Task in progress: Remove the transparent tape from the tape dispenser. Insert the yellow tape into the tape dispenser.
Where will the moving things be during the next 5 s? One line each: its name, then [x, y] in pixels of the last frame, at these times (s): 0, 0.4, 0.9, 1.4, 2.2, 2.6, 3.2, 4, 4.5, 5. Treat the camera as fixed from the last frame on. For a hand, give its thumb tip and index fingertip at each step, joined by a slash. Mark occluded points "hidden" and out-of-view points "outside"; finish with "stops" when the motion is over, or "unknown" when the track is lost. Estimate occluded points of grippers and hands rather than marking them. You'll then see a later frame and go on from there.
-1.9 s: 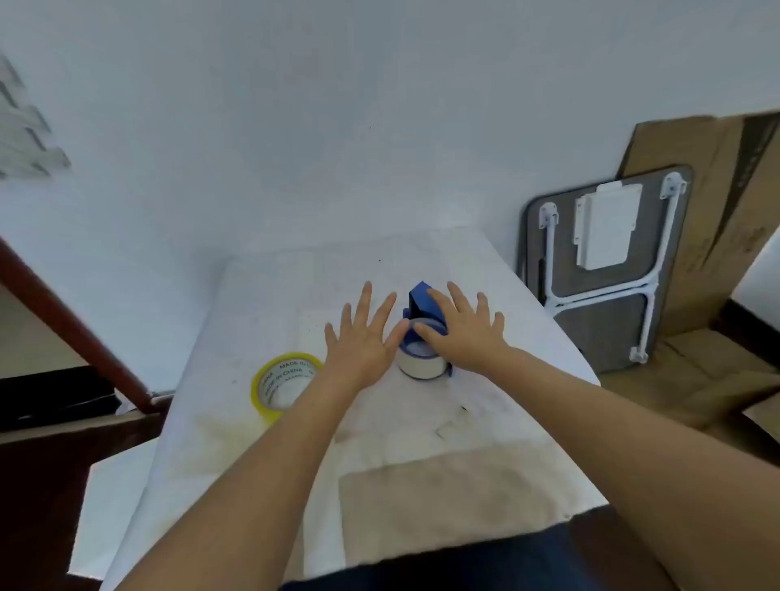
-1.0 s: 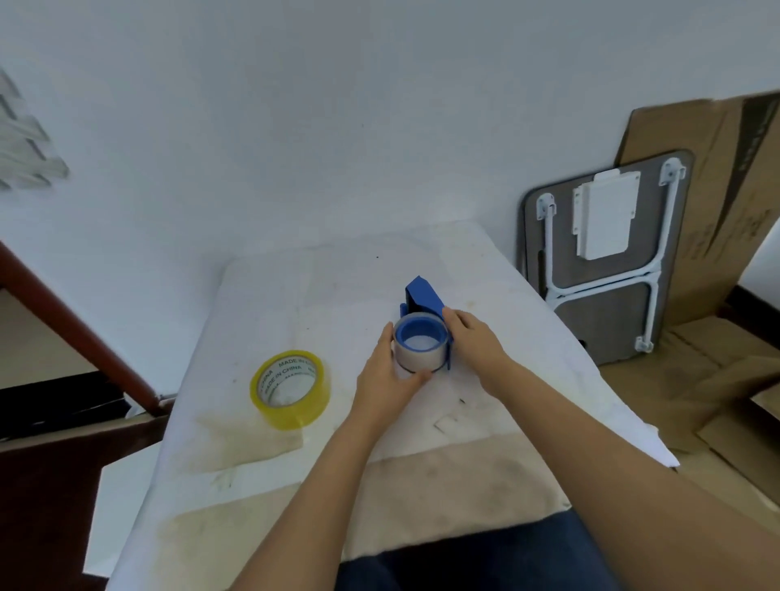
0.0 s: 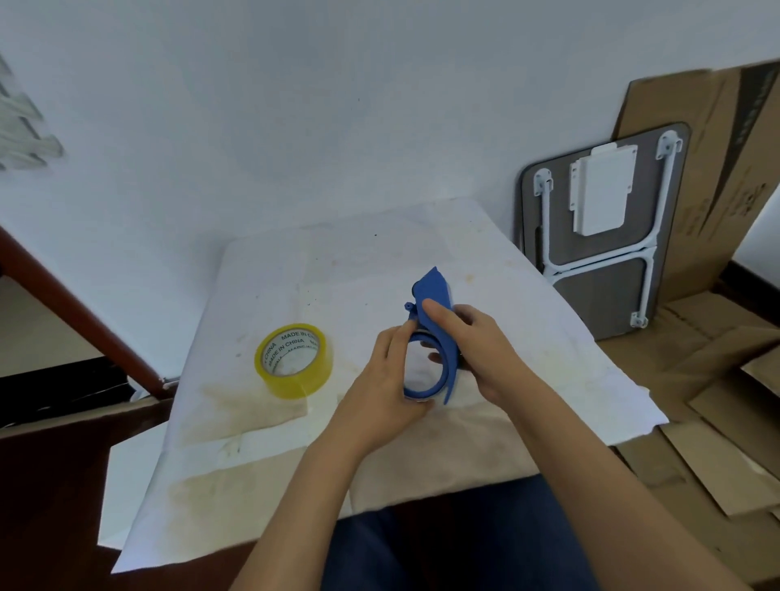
blue tape dispenser: [434, 333] [436, 339] [441, 338] [453, 315] [420, 322] [407, 322] [428, 320] [459, 294] [447, 288] [441, 293]
transparent tape roll: [419, 364] [405, 367] [398, 353] [349, 278] [351, 288] stops
yellow tape roll: [294, 359] [294, 359] [294, 359] [294, 359] [294, 359] [308, 345] [354, 326] [364, 339] [372, 338] [378, 338]
left hand: [433, 396]/[419, 319] [395, 397]/[408, 326] [390, 381]/[394, 314] [372, 300]/[330, 259] [322, 325]/[281, 280] [334, 364]/[280, 291] [377, 367]/[314, 279] [383, 380]/[342, 284] [373, 379]/[349, 290] [399, 373]/[364, 290]
right hand: [424, 302]/[427, 317] [425, 322]/[427, 324] [427, 317]/[441, 304] [455, 287]/[462, 281] [411, 291]/[422, 289] [394, 297]/[419, 294] [417, 293]/[439, 290] [488, 274]/[465, 277] [481, 273]/[439, 272] [473, 274]/[435, 276]

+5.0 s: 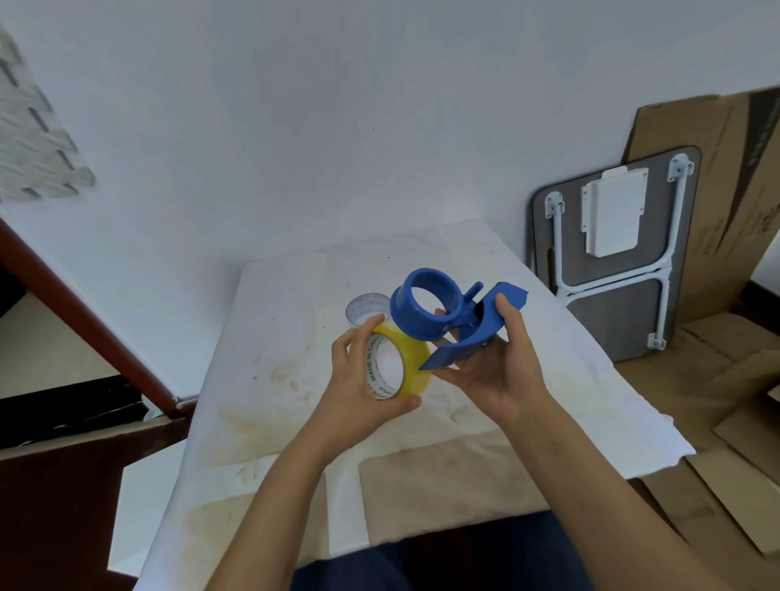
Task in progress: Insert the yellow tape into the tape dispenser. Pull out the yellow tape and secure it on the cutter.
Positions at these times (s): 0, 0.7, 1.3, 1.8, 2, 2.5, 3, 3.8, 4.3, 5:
blue tape dispenser: [457, 318] [454, 341] [453, 340] [458, 348] [466, 348] [452, 325] [442, 338] [434, 314] [413, 321] [420, 327]
yellow tape roll: [395, 363] [393, 346] [403, 347] [421, 371] [430, 376] [440, 369] [437, 392] [432, 365] [415, 365] [417, 373]
left hand: [416, 399]/[381, 316] [411, 394]/[392, 278] [428, 390]/[392, 285] [414, 349]/[389, 309] [411, 363]/[413, 359] [468, 382]/[426, 368] [431, 353]/[443, 317] [446, 373]/[451, 355] [432, 363]/[439, 348] [435, 377]/[443, 359]
right hand: [490, 300]/[451, 301] [455, 316]/[450, 307] [449, 324]/[443, 308] [460, 333]/[444, 322] [465, 329]/[442, 319] [441, 354]/[453, 316] [438, 367]/[435, 332] [432, 344]/[428, 316] [452, 334]/[434, 314] [443, 322]/[437, 325]

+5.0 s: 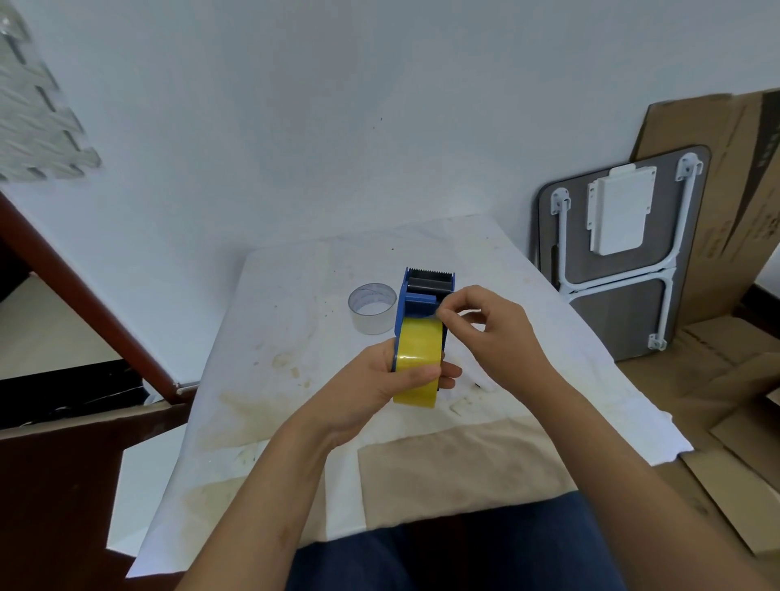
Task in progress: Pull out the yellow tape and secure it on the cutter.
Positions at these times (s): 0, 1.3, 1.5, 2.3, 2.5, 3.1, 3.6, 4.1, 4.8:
blue tape dispenser: [423, 316] [437, 333] [437, 334] [439, 342] [439, 340] [440, 333] [444, 345] [443, 348] [432, 345]
yellow tape roll: [418, 362] [428, 380] [429, 382] [427, 388] [426, 387] [425, 383] [440, 394] [426, 394] [415, 394]
left hand: [436, 365]/[445, 348] [442, 374]/[456, 370] [440, 377]/[457, 359] [446, 351]/[455, 371] [443, 351]/[453, 372] [448, 355]/[453, 365] [470, 369]/[451, 326] [458, 371]/[450, 338] [438, 347]/[432, 335]
right hand: [446, 311]/[440, 315] [467, 302]/[463, 307] [465, 303]/[461, 307] [457, 310]/[454, 316] [442, 318]/[447, 319] [451, 301]/[451, 310] [449, 296]/[454, 307] [474, 284]/[462, 304] [443, 288]/[448, 292]

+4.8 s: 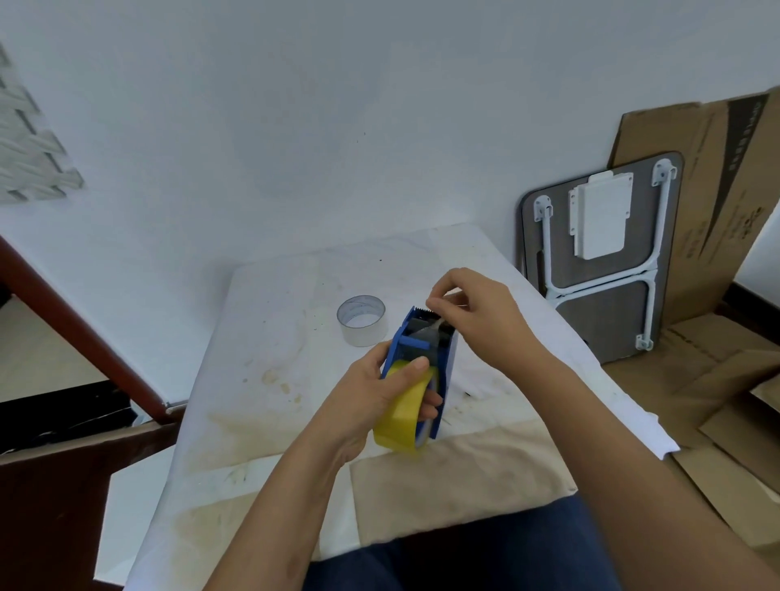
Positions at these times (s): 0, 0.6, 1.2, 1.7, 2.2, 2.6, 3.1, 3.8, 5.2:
blue tape dispenser: [420, 356] [409, 347] [426, 360] [434, 371] [426, 368] [420, 366] [429, 375] [423, 373] [420, 335]
yellow tape roll: [405, 406] [397, 401] [416, 410] [412, 416] [407, 412] [412, 418] [422, 424] [414, 416] [421, 373]
left hand: [426, 358]/[420, 346] [416, 349]/[410, 337] [448, 371]/[429, 346] [434, 378]/[428, 361] [430, 378]/[420, 356] [437, 361]/[419, 336] [436, 365]/[421, 340] [424, 373]/[420, 332] [415, 370]/[398, 354]
right hand: [429, 299]/[434, 304] [413, 325]/[418, 320] [441, 298]/[440, 276] [464, 302]/[464, 296] [443, 319]/[444, 301] [430, 310]/[433, 288] [439, 295]/[440, 280] [424, 330]/[419, 323] [429, 368]/[430, 318]

